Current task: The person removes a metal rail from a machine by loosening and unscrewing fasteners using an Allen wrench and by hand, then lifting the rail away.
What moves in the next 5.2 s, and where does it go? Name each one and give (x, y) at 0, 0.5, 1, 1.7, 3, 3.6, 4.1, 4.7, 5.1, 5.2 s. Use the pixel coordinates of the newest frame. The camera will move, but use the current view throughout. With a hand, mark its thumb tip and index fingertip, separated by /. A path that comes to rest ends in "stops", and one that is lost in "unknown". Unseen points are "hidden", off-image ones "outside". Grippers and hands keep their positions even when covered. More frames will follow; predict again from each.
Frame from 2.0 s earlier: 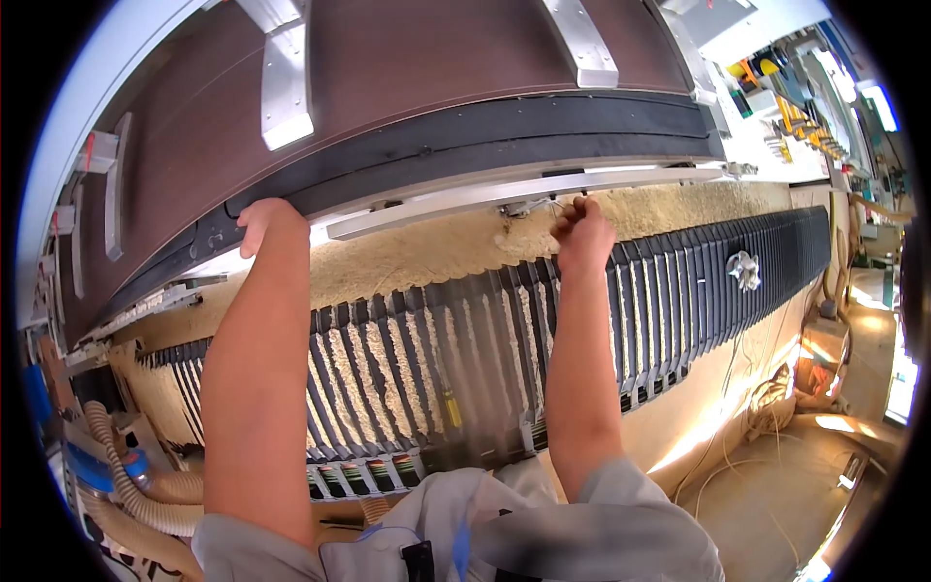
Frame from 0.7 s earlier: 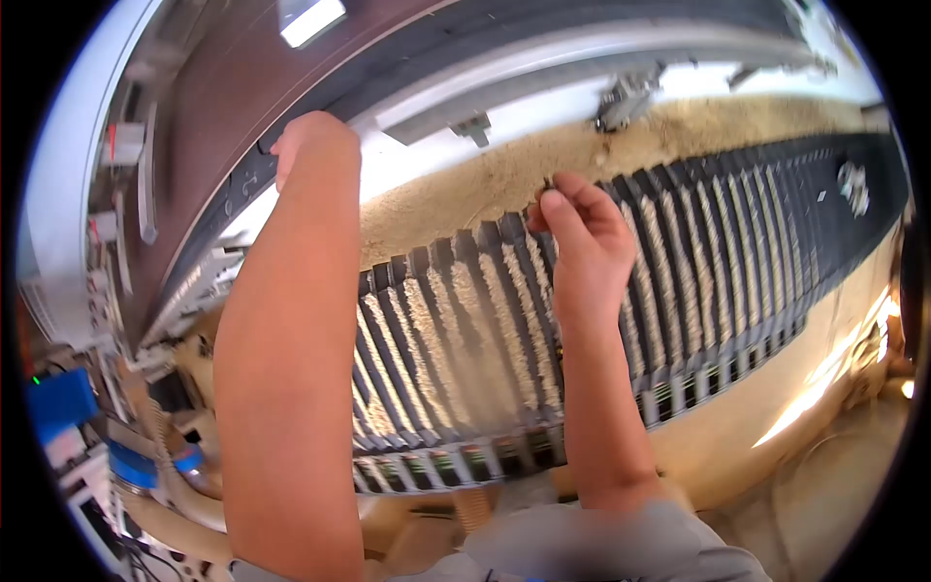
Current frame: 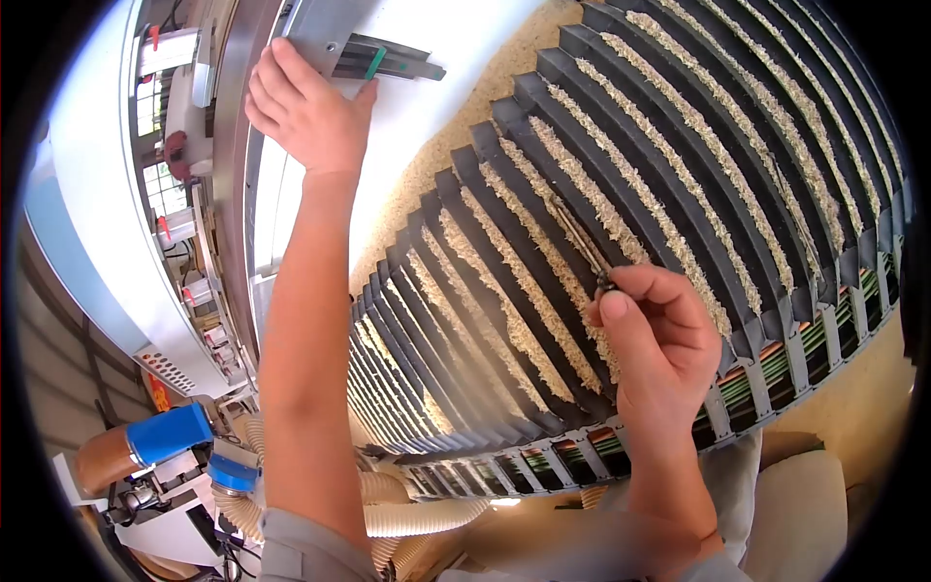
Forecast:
small dark bolt: (607, 285) (711, 292) (801, 298) (498, 182) (508, 196) (398, 102) (327, 48) (324, 54) stops
left hand: (377, 76)/(280, 39) (373, 63)/(260, 32) (371, 65)/(272, 36) (370, 62)/(278, 35) (355, 63)/(280, 35) (360, 65)/(278, 36) (326, 62)/(274, 37) (307, 78)/(270, 43) (239, 174)/(225, 184) (230, 186)/(222, 203)
right hand: (610, 299)/(617, 275) (688, 319)/(693, 288) (799, 314)/(811, 293) (496, 210)/(507, 177) (511, 209)/(514, 190) (406, 115)/(412, 108) (336, 55)/(337, 57) (328, 50)/(335, 50) (326, 44)/(336, 58) (332, 43)/(340, 60)

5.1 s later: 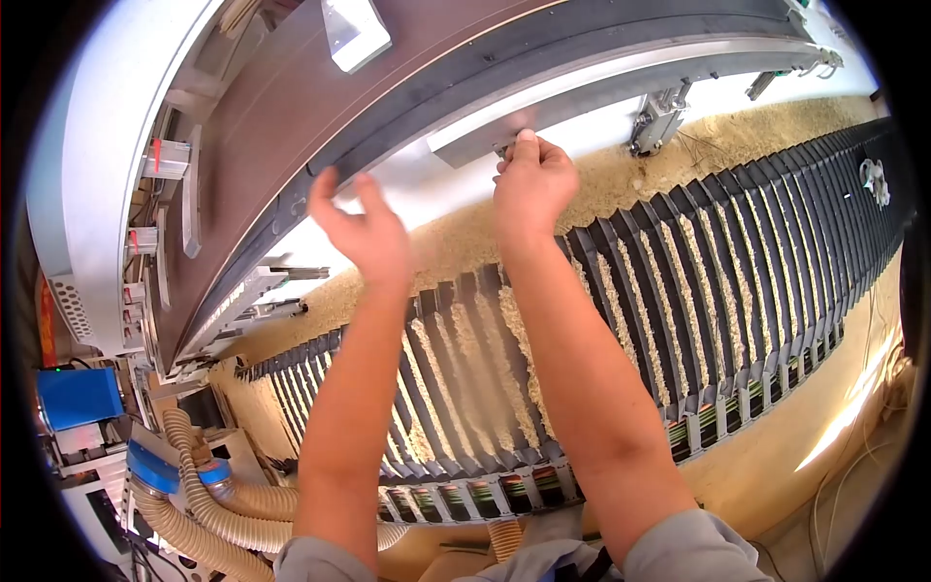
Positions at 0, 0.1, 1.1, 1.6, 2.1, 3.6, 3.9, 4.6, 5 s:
left hand: (362, 176)/(329, 171) (323, 172)/(290, 180) (301, 163)/(283, 178) (302, 163)/(283, 178) (301, 161)/(285, 179) (456, 119)/(493, 121) (463, 122)/(501, 139) (445, 129)/(487, 151) (325, 115)/(329, 138)
right hand: (526, 132)/(516, 142) (527, 133)/(514, 144) (525, 130)/(515, 144) (530, 130)/(515, 146) (525, 130)/(519, 150) (514, 138)/(524, 148) (520, 132)/(507, 148) (526, 133)/(507, 147) (465, 50)/(491, 40)

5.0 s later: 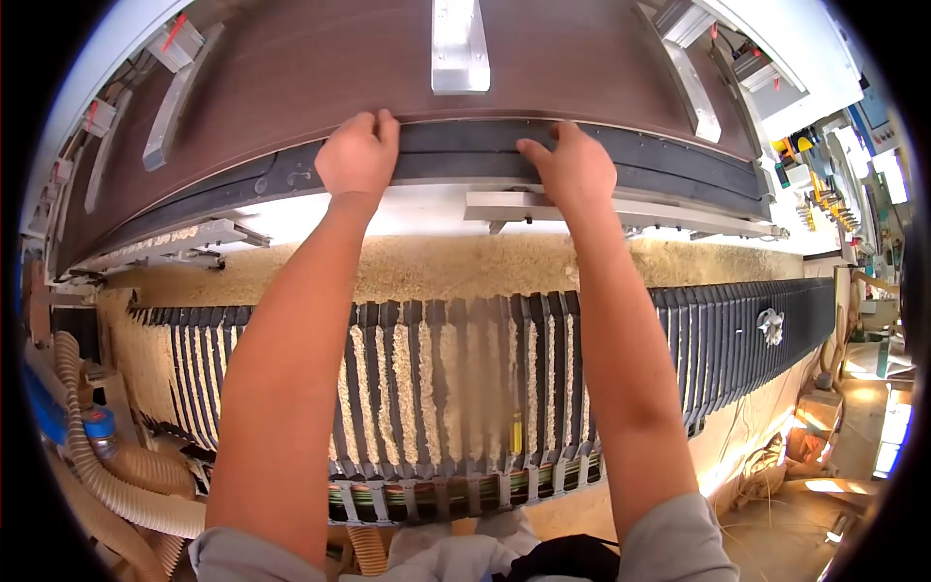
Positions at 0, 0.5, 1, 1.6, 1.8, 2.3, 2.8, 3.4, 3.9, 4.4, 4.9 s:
left hand: (384, 111)/(371, 132) (387, 117)/(373, 138) (399, 118)/(378, 135) (399, 117)/(377, 134) (401, 118)/(378, 135) (397, 117)/(379, 134) stops
right hand: (536, 138)/(554, 139) (585, 180)/(580, 184) (503, 227)/(504, 226) (508, 223)/(514, 220) (510, 226)/(509, 221) (516, 224)/(504, 226) (515, 218)/(492, 223) (525, 223)/(503, 228) (521, 220)/(493, 227) (513, 218)/(486, 222) (509, 221)/(496, 223)

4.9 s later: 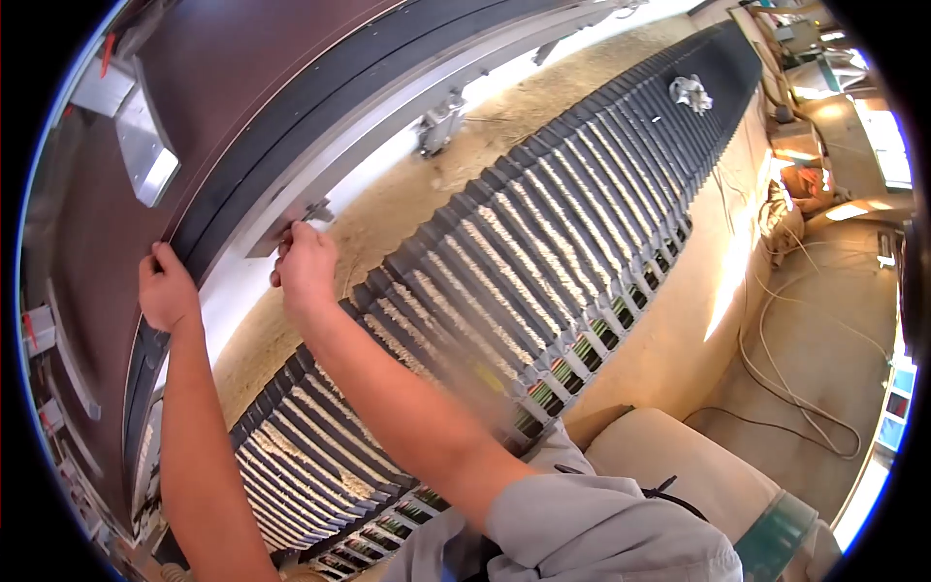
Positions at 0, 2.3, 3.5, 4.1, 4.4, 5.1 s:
long silver Allen wrench: hidden hidden (661, 131) (589, 262) (474, 298) (326, 219)
thin silver Allen wrench: hidden hidden (664, 134) (599, 257) (526, 233) (339, 70)
right hand: (299, 223)/(289, 237) (802, 511)/(794, 515) (676, 157)/(675, 155) (614, 259)/(612, 249) (543, 228)/(538, 218) (361, 66)/(363, 63)

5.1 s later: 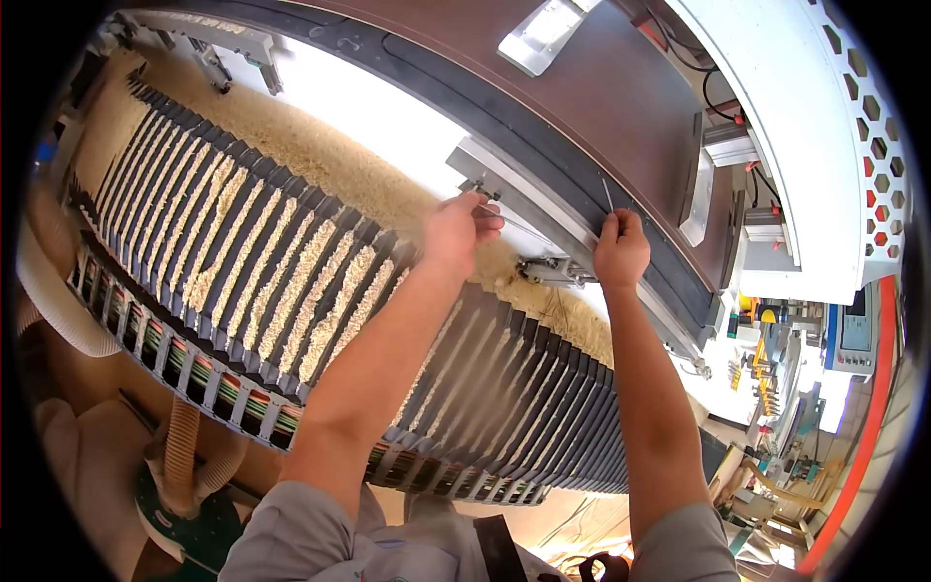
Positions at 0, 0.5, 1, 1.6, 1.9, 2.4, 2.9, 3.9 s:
long silver Allen wrench: (498, 215) (509, 211) (484, 210) (491, 201) (502, 203) (468, 192) (436, 183) (445, 185)
thin silver Allen wrench: (608, 198) (611, 163) (631, 135) stops
left hand: (473, 194)/(484, 198) (470, 193)/(483, 197) (476, 194)/(485, 199) (470, 187)/(473, 196) (471, 189)/(478, 199) (479, 194)/(471, 202) (416, 173)/(405, 161) (419, 169)/(419, 158)
right hand: (615, 215)/(615, 214) (611, 198)/(613, 181) (595, 171)/(620, 146) (599, 171)/(619, 146) unknown

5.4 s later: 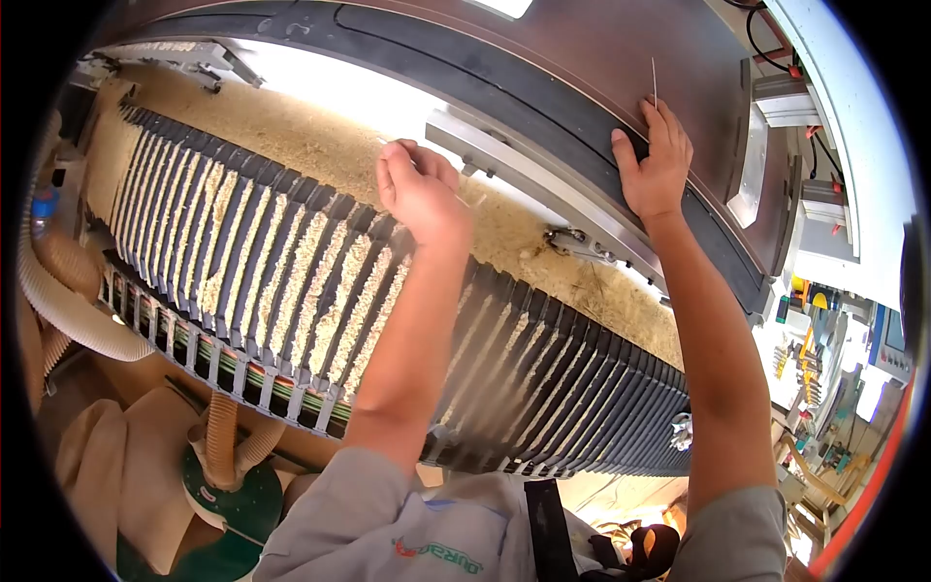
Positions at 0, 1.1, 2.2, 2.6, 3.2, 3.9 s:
small dark bolt: (489, 173) (487, 173) (503, 167) (515, 159) (516, 162) (519, 166)
long silver Allen wrench: (435, 176) (449, 179) (516, 213) (516, 211) (532, 209) (552, 207)
left hand: (393, 141)/(410, 147) (394, 150)/(403, 150) (568, 259)/(559, 250) (537, 218)/(521, 229) (457, 160)/(447, 150) (537, 193)/(527, 188)

